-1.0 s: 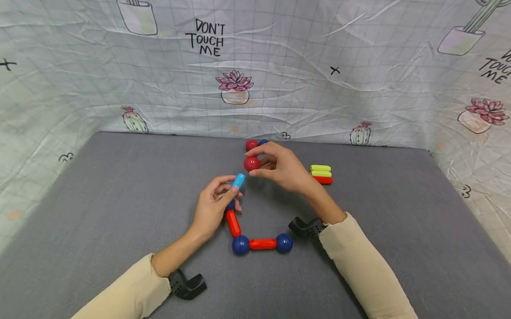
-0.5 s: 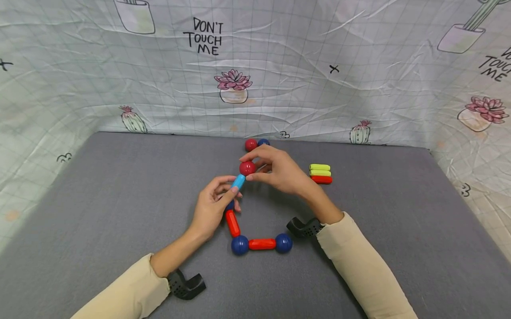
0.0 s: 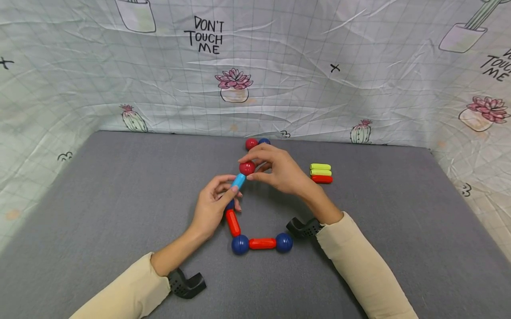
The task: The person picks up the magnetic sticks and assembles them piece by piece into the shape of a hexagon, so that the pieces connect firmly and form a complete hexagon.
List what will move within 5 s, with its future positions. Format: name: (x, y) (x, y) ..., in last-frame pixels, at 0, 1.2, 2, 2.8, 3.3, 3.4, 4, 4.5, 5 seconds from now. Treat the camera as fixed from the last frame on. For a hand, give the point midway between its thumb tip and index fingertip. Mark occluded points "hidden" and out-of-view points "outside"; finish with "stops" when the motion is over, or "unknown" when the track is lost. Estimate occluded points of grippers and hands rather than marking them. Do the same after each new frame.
magnetic stick and ball assembly: (233, 222) (235, 231) (235, 234) stops
red magnetic ball: (248, 167) (231, 173) (230, 176) stops
red magnetic stick: (322, 179) (322, 179) (322, 179) (321, 178) (320, 181) (319, 182) (312, 178) (282, 176) (262, 175)
left hand: (235, 184) (230, 175) stops
right hand: (243, 171) (252, 164) (309, 166) (322, 181) (320, 184) (319, 185) (312, 181) (282, 178) (261, 178)

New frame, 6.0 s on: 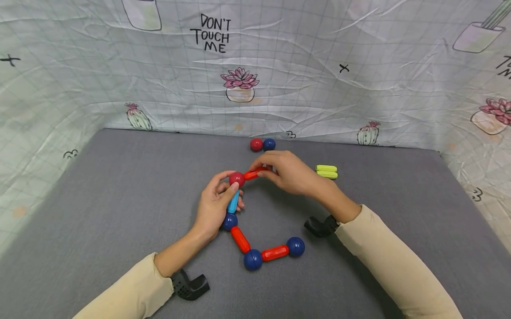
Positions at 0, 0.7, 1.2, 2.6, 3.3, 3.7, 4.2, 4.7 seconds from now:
magnetic stick and ball assembly: (240, 239) (241, 251) (241, 252) (241, 254) (241, 254) (241, 254) (246, 261) (246, 260)
red magnetic ball: (236, 180) (222, 190) (220, 190) (221, 192) (221, 192) (221, 192) hidden hidden
red magnetic stick: (254, 174) (237, 180) (237, 178) (239, 180) (239, 180) (239, 180) (237, 185) (233, 185)
blue magnetic ball: (269, 144) (269, 144) (269, 145) (272, 159) (256, 168) (253, 168) (249, 172) (246, 171)
right hand: (253, 174) (240, 174) (263, 147) (266, 160) (252, 171) (250, 171) (249, 174) (290, 173)

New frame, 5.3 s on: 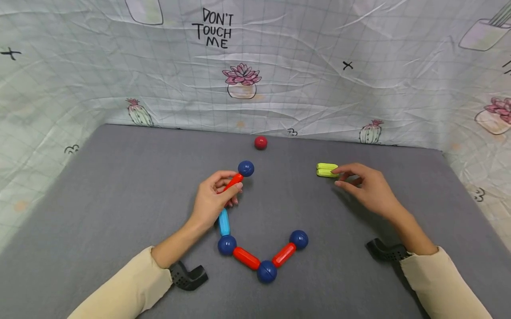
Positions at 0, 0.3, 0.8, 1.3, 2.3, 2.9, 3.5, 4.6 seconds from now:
yellow-green magnetic stick: (327, 173) (327, 173) (328, 173) (328, 176) (314, 174) (284, 168) (269, 164) (265, 167)
right hand: (335, 180) (332, 182) (334, 181) (333, 181) (317, 176) (288, 169) (272, 165) (269, 168)

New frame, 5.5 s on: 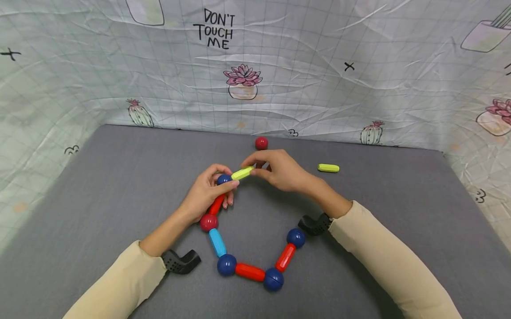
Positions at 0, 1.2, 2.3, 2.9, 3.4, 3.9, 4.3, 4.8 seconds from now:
red magnetic ball: (208, 222) (206, 227) (206, 227) (206, 228) (204, 232) stops
red magnetic stick: (216, 205) (213, 209) (215, 209) (214, 211) (212, 213) stops
yellow-green magnetic stick: (242, 174) (241, 178) (241, 177) (242, 179) (240, 181) (240, 184) stops
red magnetic ball: (261, 144) (263, 147) (269, 167) (261, 172) (258, 173) (260, 177) stops
left hand: (233, 179) (235, 181) (237, 181) (237, 183) (239, 183) (240, 186) stops
right hand: (245, 171) (259, 149) (264, 170) (255, 175) (254, 176) (261, 179) (308, 170) (334, 167)

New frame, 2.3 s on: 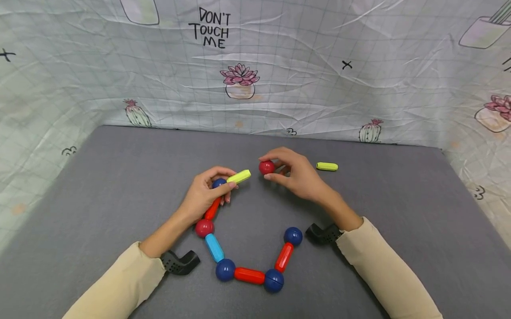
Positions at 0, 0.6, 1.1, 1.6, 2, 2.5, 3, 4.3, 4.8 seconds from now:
yellow-green magnetic stick: (239, 177) (240, 179) (237, 181) (238, 184) (239, 185) (239, 185) (239, 185) stops
red magnetic ball: (267, 167) (258, 172) (256, 173) (257, 177) (258, 179) (259, 179) stops
yellow-green magnetic stick: (327, 167) (327, 167) (327, 167) (327, 167) (327, 167) (327, 167) (326, 169) (284, 193) (278, 196)
left hand: (235, 181) (235, 183) (237, 184) (238, 186) (239, 187) stops
right hand: (262, 170) (253, 175) (252, 176) (259, 179) (306, 169) (332, 166) (325, 170) (282, 192) (277, 196)

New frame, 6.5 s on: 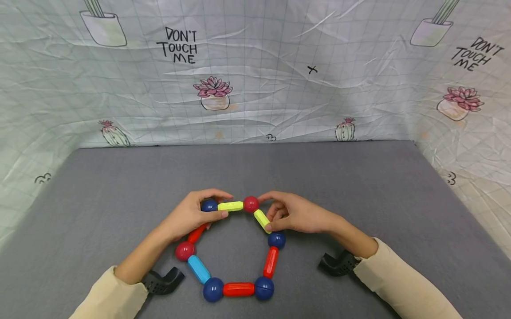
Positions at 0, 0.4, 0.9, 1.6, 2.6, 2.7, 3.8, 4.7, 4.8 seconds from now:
magnetic stick and ball assembly: (239, 289) (248, 272) (258, 258) (259, 257) (261, 258) stops
red magnetic ball: (185, 251) (200, 234) (210, 225) (215, 220) (221, 221) (223, 222) stops
red magnetic stick: (196, 233) (214, 209) (222, 208) (223, 205) (228, 204) stops
blue magnetic ball: (209, 206) (224, 194) (232, 189) (233, 190) (236, 189) stops
yellow-green magnetic stick: (231, 206) (244, 194) (252, 188) (252, 188) (255, 187) stops
red magnetic ball: (251, 204) (264, 193) (269, 187) (269, 187) (273, 186) stops
yellow-green magnetic stick: (263, 220) (274, 210) (279, 201) (280, 201) (284, 200) stops
left hand: (228, 207) (230, 195) (232, 192) (221, 211) (228, 213) (230, 214) (230, 210) stops
right hand: (259, 215) (272, 204) (279, 198) (277, 206) (281, 206) stops

